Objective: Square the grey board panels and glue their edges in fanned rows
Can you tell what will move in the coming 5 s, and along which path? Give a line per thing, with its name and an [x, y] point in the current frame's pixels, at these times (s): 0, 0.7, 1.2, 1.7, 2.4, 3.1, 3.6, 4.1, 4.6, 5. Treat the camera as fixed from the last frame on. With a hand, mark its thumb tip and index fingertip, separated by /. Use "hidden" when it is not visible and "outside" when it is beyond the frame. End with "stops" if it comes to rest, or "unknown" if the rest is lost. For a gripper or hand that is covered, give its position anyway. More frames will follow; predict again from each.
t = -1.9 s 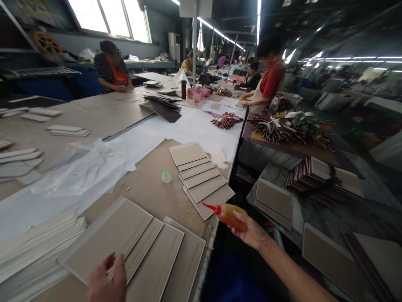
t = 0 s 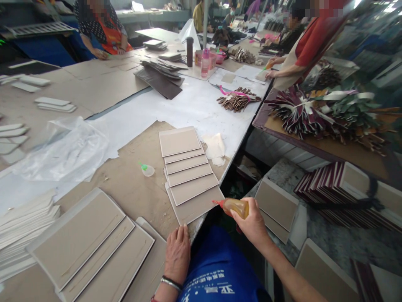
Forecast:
amber glue bottle with red nozzle: [235, 207] [232, 204] [204, 194] [200, 192] [228, 183] [207, 178] [195, 176] [193, 174] [210, 170] [227, 169]
left hand: [185, 238]/[186, 226] [189, 238]/[188, 226] [176, 219]/[178, 208] [180, 214]/[180, 204] [179, 214]/[180, 204] [179, 214]/[179, 204] [173, 200]/[173, 191] [173, 196]/[174, 186] stops
right hand: [234, 210]/[241, 203] [233, 202]/[237, 199] [202, 196]/[211, 189] [199, 194]/[205, 186] [226, 184]/[232, 178] unknown

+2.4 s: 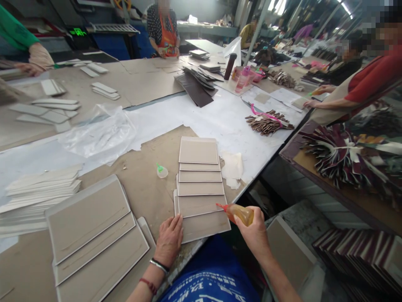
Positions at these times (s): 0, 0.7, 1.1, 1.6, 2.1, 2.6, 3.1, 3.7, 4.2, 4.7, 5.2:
amber glue bottle with red nozzle: [240, 215] [219, 202] [207, 195] [205, 192] [224, 194] [242, 198] [224, 188] [204, 177] [211, 177] [232, 181] [241, 182]
left hand: [180, 228]/[183, 217] [180, 228]/[183, 217] [178, 211]/[180, 201] [179, 206]/[182, 196] [180, 206]/[182, 197] [180, 206]/[182, 197] [180, 205]/[183, 197] [179, 189]/[183, 182] stops

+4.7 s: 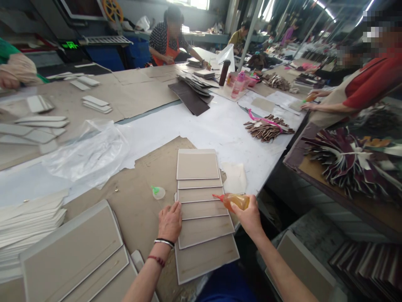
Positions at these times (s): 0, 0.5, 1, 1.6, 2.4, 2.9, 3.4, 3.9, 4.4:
amber glue bottle with red nozzle: [236, 202] [246, 202] [209, 190] [206, 185] [239, 189] [222, 185] [199, 174] [210, 174] [234, 176]
left hand: [179, 213]/[181, 204] [178, 214]/[181, 204] [179, 208]/[181, 200] [180, 199]/[183, 189] [181, 198]/[183, 190] [181, 197]/[183, 190] [182, 194]/[184, 187] [182, 184]/[181, 179] [182, 184]/[180, 179]
right hand: [233, 203]/[243, 199] [242, 203]/[253, 200] [206, 190]/[216, 186] [204, 186]/[212, 181] [236, 188]/[246, 186] [221, 184]/[229, 182] [196, 175]/[204, 170] [208, 175]/[215, 171] [232, 177]/[240, 174]

